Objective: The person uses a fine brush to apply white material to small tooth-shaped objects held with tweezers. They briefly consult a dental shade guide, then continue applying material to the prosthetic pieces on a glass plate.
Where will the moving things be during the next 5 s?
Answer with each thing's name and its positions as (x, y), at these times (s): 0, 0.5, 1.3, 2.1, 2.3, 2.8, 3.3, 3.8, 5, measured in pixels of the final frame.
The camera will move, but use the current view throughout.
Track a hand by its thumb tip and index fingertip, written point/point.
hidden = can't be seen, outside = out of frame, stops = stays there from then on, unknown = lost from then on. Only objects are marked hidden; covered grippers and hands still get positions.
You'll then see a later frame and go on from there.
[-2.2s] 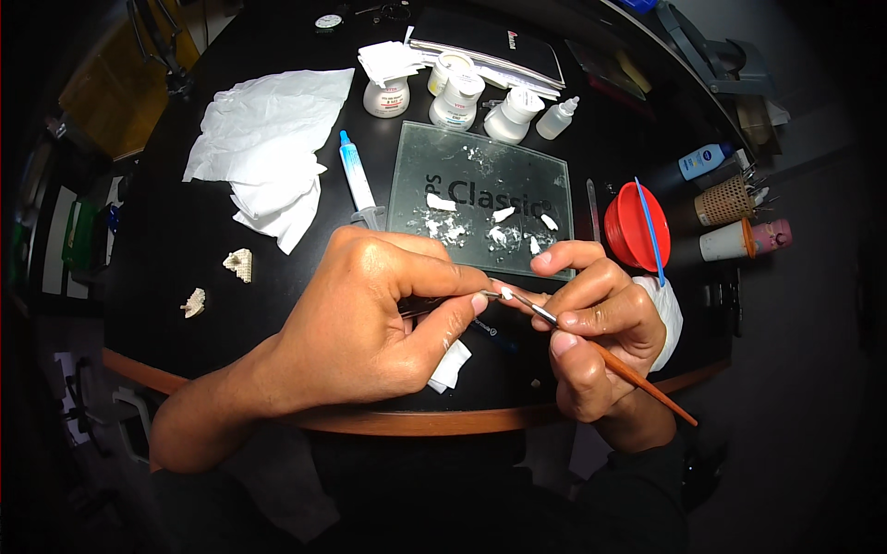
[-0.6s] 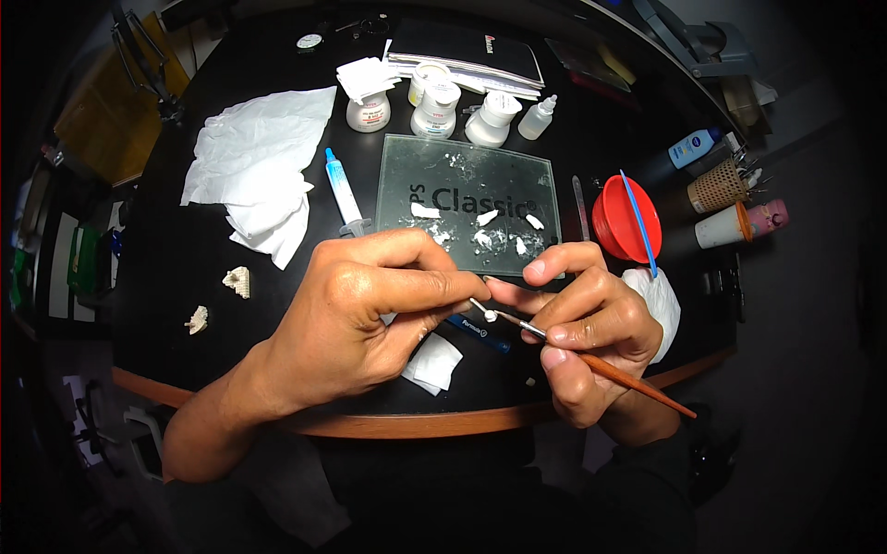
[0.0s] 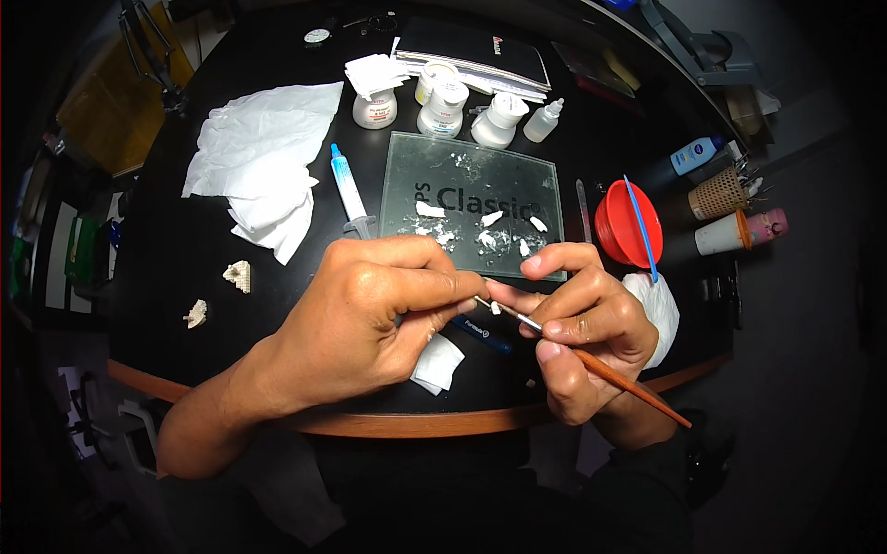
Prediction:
fine brush with orange wooden handle: (595, 364) (595, 367) (595, 363) (598, 361) (598, 362) (600, 359) (599, 363) (596, 367) (598, 330)
metal tweezers: (482, 301) (483, 300) (483, 297) (485, 297) (483, 297) (484, 303) (484, 301) (485, 302) (419, 334)
left hand: (458, 305)/(486, 289) (457, 305)/(488, 288) (464, 308)/(486, 287) (462, 309)/(487, 290) (462, 309)/(487, 290) (465, 310)/(489, 293) (465, 309)/(488, 292) (465, 311)/(488, 294) (457, 319)/(476, 309)
right hand: (542, 337)/(548, 330) (547, 340)/(546, 334) (545, 336)/(552, 331) (549, 338)/(555, 331) (549, 336)/(555, 329) (549, 335)/(557, 327) (553, 336)/(553, 331) (545, 342)/(552, 331) (546, 317)/(558, 307)

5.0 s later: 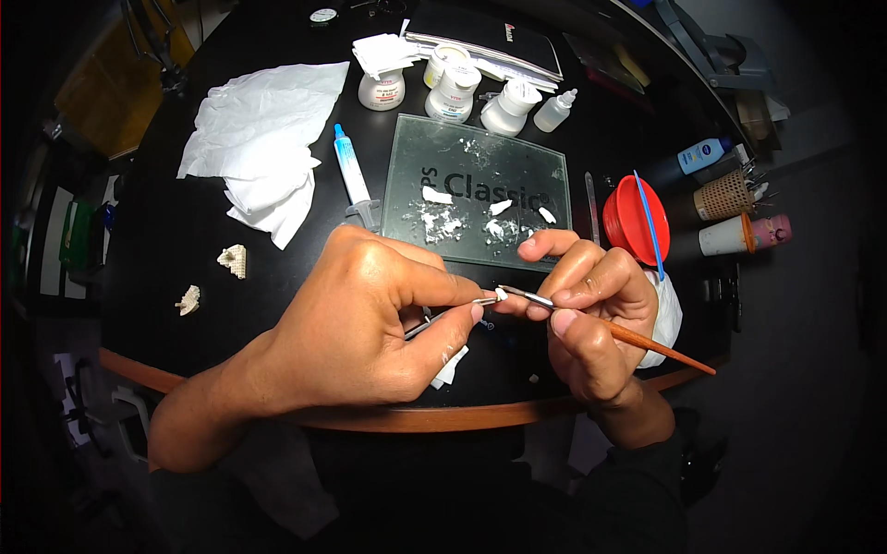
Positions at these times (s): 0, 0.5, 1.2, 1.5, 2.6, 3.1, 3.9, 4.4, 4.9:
fine brush with orange wooden handle: (610, 328) (612, 329) (611, 332) (616, 334) (663, 316) (681, 231) (716, 379) (487, 404) (616, 277)
metal tweezers: (423, 325) (422, 324) (419, 325) (421, 326) (425, 310) (408, 265) (395, 210) (366, 183) (402, 241)
small white tooth crown: (500, 294) (500, 294) (498, 295) (502, 294) (498, 289) (489, 251) (471, 182) (431, 149) (467, 215)
small folded white tissue: (449, 366) (449, 366) (449, 366) (449, 366) (449, 366) (449, 366) (449, 366) (423, 352) (531, 202)
left hand: (464, 311)/(483, 302) (463, 311)/(480, 303) (461, 312)/(478, 304) (466, 311)/(483, 303) (456, 303)/(471, 293) (453, 250)/(476, 235) (438, 207)/(446, 197) (402, 178)/(409, 162) (434, 233)/(445, 219)
right hand: (557, 312)/(569, 303) (558, 317)/(568, 309) (563, 314)/(570, 305) (568, 315)/(575, 306) (628, 276)/(639, 262) (646, 224)/(649, 226) (704, 330)/(697, 318) (455, 374)/(454, 363) (539, 217)/(562, 208)

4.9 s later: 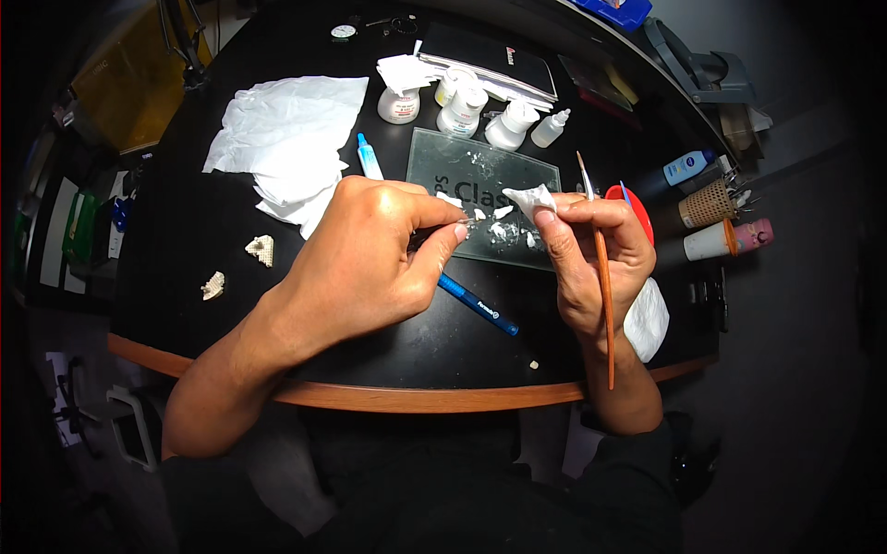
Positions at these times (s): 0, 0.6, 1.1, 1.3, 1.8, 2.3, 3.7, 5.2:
fine brush with orange wooden handle: (603, 266) (581, 287) (573, 289) (574, 288) (564, 310) (590, 303) (603, 339) (605, 319)
metal tweezers: (423, 235) (476, 242) (478, 242) (476, 243) (415, 246) (423, 249) (497, 280) (442, 286)
small white tooth crown: (478, 215) (491, 235) (495, 239) (493, 237) (482, 239) (488, 252) (509, 289) (509, 277)
small folded white tissue: (532, 202) (504, 235) (497, 242) (498, 238) (491, 264) (453, 335) stops
left hand: (451, 229)/(459, 219) (461, 251)/(467, 243) (459, 253)/(468, 244) (460, 253)/(467, 245) (449, 243)/(461, 233) (462, 253)/(478, 246) (486, 289)/(502, 279) (476, 290)/(489, 282)
right hand: (537, 218)/(557, 209) (515, 258)/(540, 247) (507, 268)/(529, 259) (511, 258)/(537, 250) (499, 279)/(515, 275) (580, 289)/(558, 245) (546, 315)/(574, 311) (552, 298)/(577, 292)

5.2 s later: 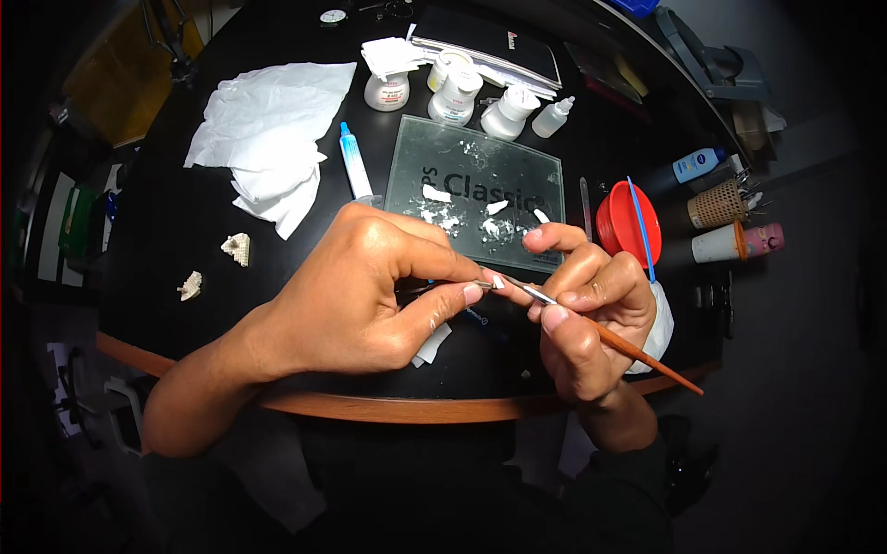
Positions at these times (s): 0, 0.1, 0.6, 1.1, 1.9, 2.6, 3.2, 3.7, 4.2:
fine brush with orange wooden handle: (604, 334) (604, 325) (602, 329) (598, 333) (601, 327) (619, 279) (607, 286) (616, 281) (578, 287)
metal tweezers: (423, 289) (422, 291) (423, 293) (422, 292) (422, 293) (396, 257) (393, 251) (390, 245) (394, 259)
small white tooth crown: (498, 281) (500, 281) (501, 280) (498, 279) (500, 278) (467, 226) (453, 225) (447, 221) (460, 232)
left hand: (460, 295)/(475, 286) (460, 298)/(475, 288) (463, 297)/(482, 286) (462, 292)/(480, 282) (462, 292)/(482, 284) (439, 246)/(442, 247) (433, 252)/(438, 255) (429, 240)/(432, 242) (437, 247)/(437, 240)
right hand: (545, 307)/(574, 302) (545, 300)/(574, 291) (553, 306)/(572, 299) (542, 306)/(568, 303) (542, 300)/(571, 292) (560, 247)/(577, 246) (553, 250)/(563, 253) (569, 250)/(569, 264) (521, 257)/(531, 257)

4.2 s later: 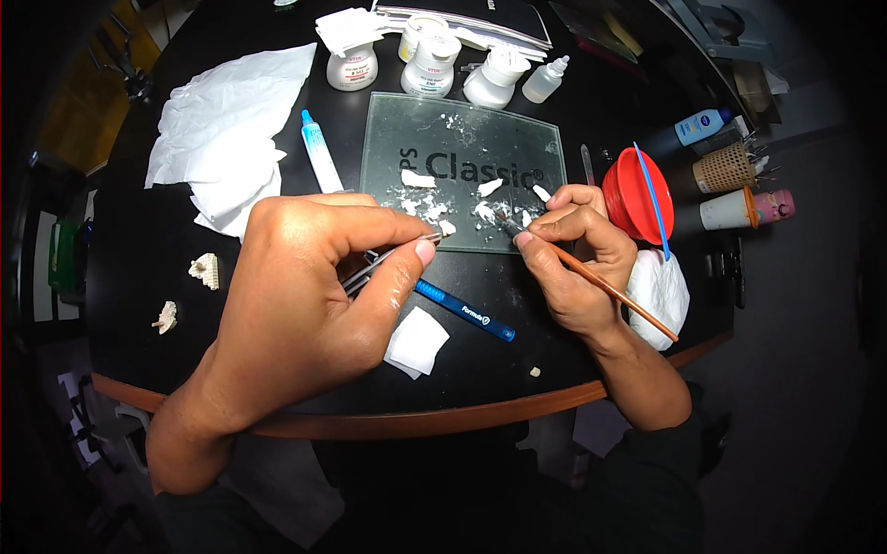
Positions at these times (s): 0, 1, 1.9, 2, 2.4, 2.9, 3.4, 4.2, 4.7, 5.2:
fine brush with orange wooden handle: (589, 274) (633, 253) (636, 252) (636, 270) (607, 342) (612, 352) (608, 352) (606, 357) (609, 367) (608, 371)
metal tweezers: (371, 269) hidden (375, 262) (383, 261) (406, 290) (414, 307) (417, 310) (415, 309) (487, 284) (488, 281)
small white tooth crown: (448, 227) hidden (450, 234) (456, 237) (486, 253) (501, 270) (500, 273) (498, 273) (503, 277) (503, 280)
right hand: (522, 242)/(534, 243) (573, 223)/(587, 244) (575, 223)/(587, 238) (574, 236)/(585, 241) (540, 312)/(556, 289) (557, 322)/(579, 312) (555, 318)/(567, 313) (546, 319)/(567, 316) (552, 325)/(572, 321) unknown

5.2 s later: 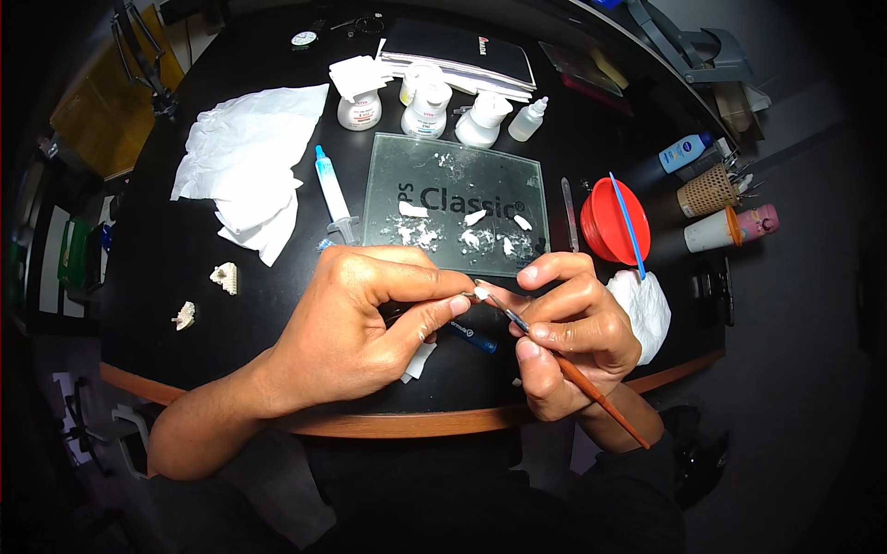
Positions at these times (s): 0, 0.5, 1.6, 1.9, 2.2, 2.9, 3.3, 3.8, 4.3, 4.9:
small white tooth crown: (481, 292) (482, 298) (481, 312) stops
left hand: (454, 305)/(470, 293) (455, 309)/(474, 296) (459, 317)/(481, 303) (457, 318)/(480, 304) (458, 319)/(481, 305) (456, 320)/(479, 307) (456, 319)/(480, 308) stops

